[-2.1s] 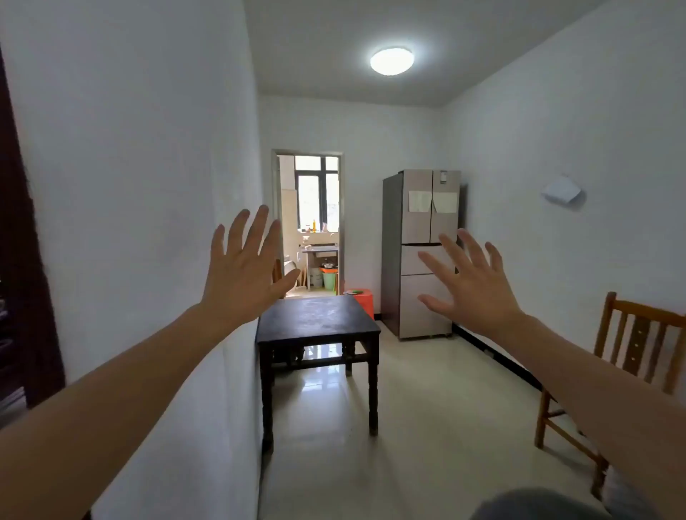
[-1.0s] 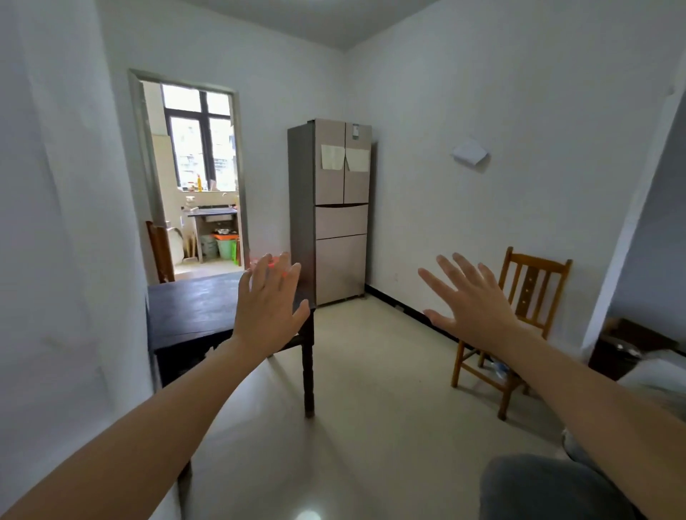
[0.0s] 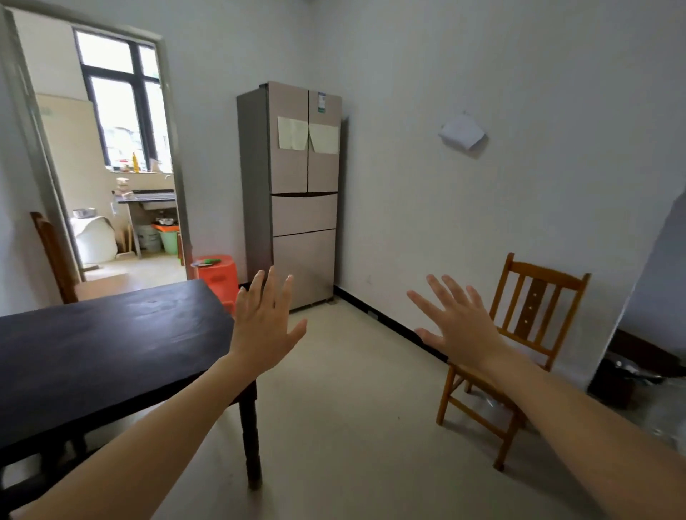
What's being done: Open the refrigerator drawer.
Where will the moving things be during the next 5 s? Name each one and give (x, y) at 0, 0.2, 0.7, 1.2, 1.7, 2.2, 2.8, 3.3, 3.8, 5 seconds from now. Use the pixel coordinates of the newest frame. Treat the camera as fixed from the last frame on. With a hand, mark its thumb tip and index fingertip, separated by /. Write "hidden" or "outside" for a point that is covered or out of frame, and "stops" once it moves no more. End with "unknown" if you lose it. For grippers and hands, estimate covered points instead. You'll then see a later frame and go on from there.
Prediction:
left hand: (305, 323)/(286, 289) (322, 295)/(306, 267) (383, 265)/(371, 242) (374, 255)/(359, 242) (352, 239)/(338, 233) (342, 231)/(330, 230) (323, 224)/(311, 224) (299, 217)/(293, 218) (302, 217)/(295, 217) (279, 215)/(273, 216)
right hand: (416, 329)/(415, 294) (406, 296)/(406, 272) (445, 283)/(443, 255) (427, 265)/(424, 244) (403, 235)/(400, 224) (387, 238)/(382, 222) (356, 227)/(352, 215) (329, 212)/(326, 205) (328, 213)/(325, 207) (295, 204)/(293, 198)

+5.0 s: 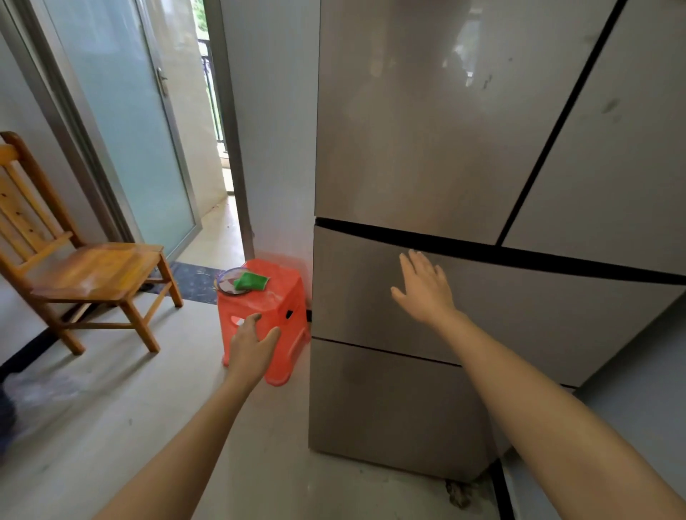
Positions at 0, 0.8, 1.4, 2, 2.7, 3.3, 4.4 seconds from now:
beige middle refrigerator door: (472, 311) (463, 311) (485, 363) outside outside outside (670, 433)
left hand: (276, 326)/(260, 313) (311, 275)/(291, 243) (350, 347)/(339, 310) outside outside/(434, 464) (416, 515)/(399, 454) (395, 404)/(370, 366)
right hand: (393, 284)/(404, 249) (395, 279)/(400, 249) (439, 369)/(438, 315) outside outside outside (544, 449)/(552, 391)

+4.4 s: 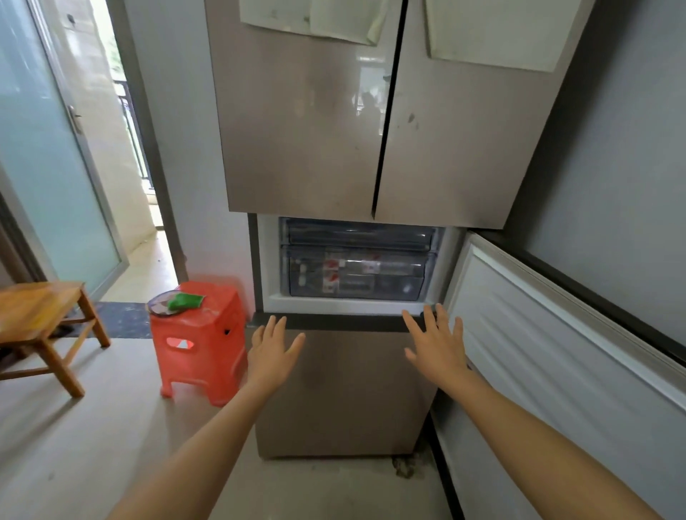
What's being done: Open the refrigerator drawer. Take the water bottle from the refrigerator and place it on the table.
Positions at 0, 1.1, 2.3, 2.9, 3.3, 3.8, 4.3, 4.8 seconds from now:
clear plastic refrigerator drawer: (357, 273) (355, 280) (358, 283) (360, 301) (361, 308) (365, 314) (360, 310) (360, 310)
left hand: (299, 332)/(281, 313) (317, 268)/(320, 274) (319, 267)/(319, 266) (311, 305)/(315, 300) (311, 313)/(316, 311) (311, 326)/(315, 320) (308, 332)/(316, 332) (295, 302)/(302, 303)
right hand: (403, 342)/(405, 303) (385, 263)/(386, 271) (400, 266)/(395, 265) (411, 311)/(407, 307) (408, 324)/(408, 318) (414, 337)/(417, 328) (426, 313)/(420, 313) (368, 288)/(365, 283)

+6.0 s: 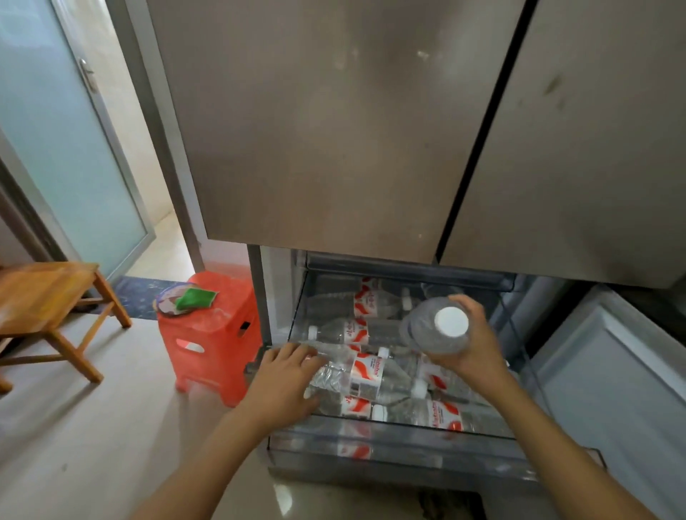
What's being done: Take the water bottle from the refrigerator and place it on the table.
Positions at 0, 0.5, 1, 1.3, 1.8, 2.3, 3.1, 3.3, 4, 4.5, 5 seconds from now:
water bottle with blue label: (431, 328) (538, 383) (538, 381) (541, 384) (524, 374) (392, 352) outside outside hidden hidden hidden
water bottle with red and white label: (354, 372) (340, 370) (361, 364) (355, 353) (311, 356) (177, 427) outside hidden hidden hidden hidden
left hand: (323, 388)/(328, 361) (373, 397)/(398, 347) (388, 379)/(379, 324) (373, 349)/(338, 302) (337, 338)/(283, 276) (188, 362)/(173, 328) outside unknown
right hand: (417, 349)/(442, 299) (511, 381)/(570, 338) (510, 376)/(560, 335) (512, 380)/(567, 335) (488, 365)/(537, 310) (364, 353)/(395, 275) outside/(257, 495) outside unknown

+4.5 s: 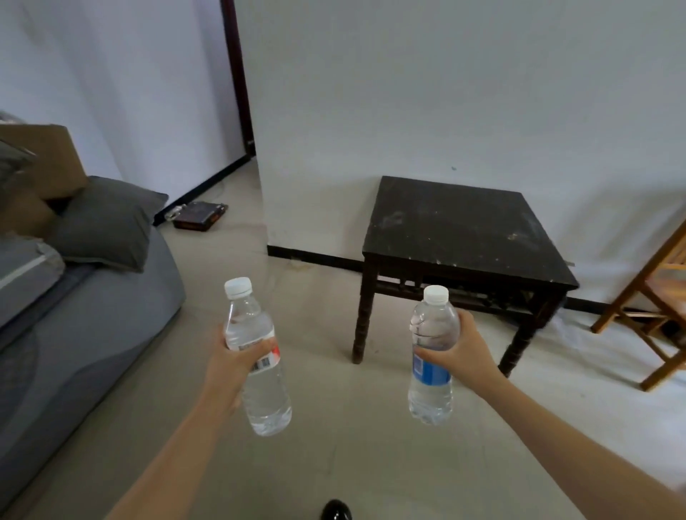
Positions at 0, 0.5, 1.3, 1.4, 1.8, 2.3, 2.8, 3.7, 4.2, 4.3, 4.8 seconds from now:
water bottle with blue label: (432, 357) (357, 258) (350, 221) (359, 219) (388, 199) (397, 199) (402, 193) (434, 185) (436, 178) stops
water bottle with red and white label: (256, 358) (234, 249) (250, 176) (264, 176) (310, 159) (335, 159) (365, 145) (409, 154) (409, 156) stops
left hand: (273, 345)/(254, 323) (245, 242)/(232, 232) (264, 177)/(258, 170) (274, 173)/(273, 175) (319, 156)/(315, 155) (344, 158)/(341, 158) (372, 147)/(372, 142) (415, 159)/(411, 151) (414, 163)/(411, 153) (415, 162)/(411, 151) (409, 167)/(404, 160)
right hand: (413, 351)/(438, 310) (340, 243)/(361, 219) (328, 196)/(354, 186) (337, 195)/(363, 185) (370, 177)/(393, 169) (382, 175)/(403, 170) (390, 168)/(410, 166) (425, 163)/(444, 161) (428, 159)/(445, 157) (427, 160)/(444, 157) (426, 163)/(444, 162)

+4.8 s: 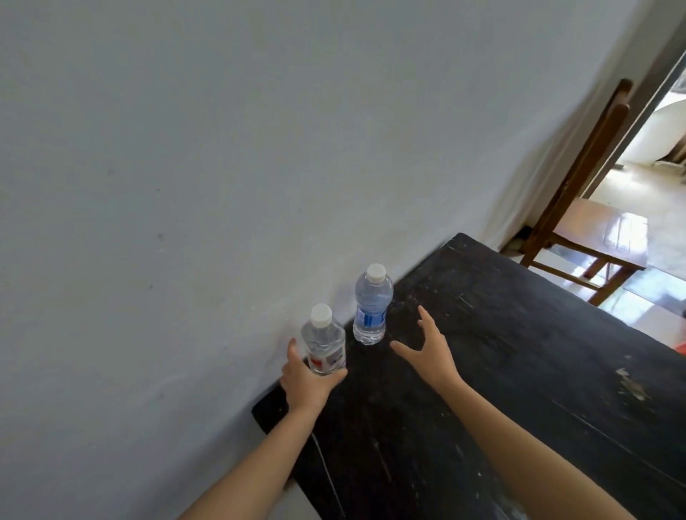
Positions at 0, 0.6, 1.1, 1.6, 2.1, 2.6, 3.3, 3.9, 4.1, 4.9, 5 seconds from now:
left hand: (348, 369)/(296, 339) (286, 405)/(266, 359) outside unknown
right hand: (391, 343)/(419, 305) (439, 510)/(480, 446) outside unknown

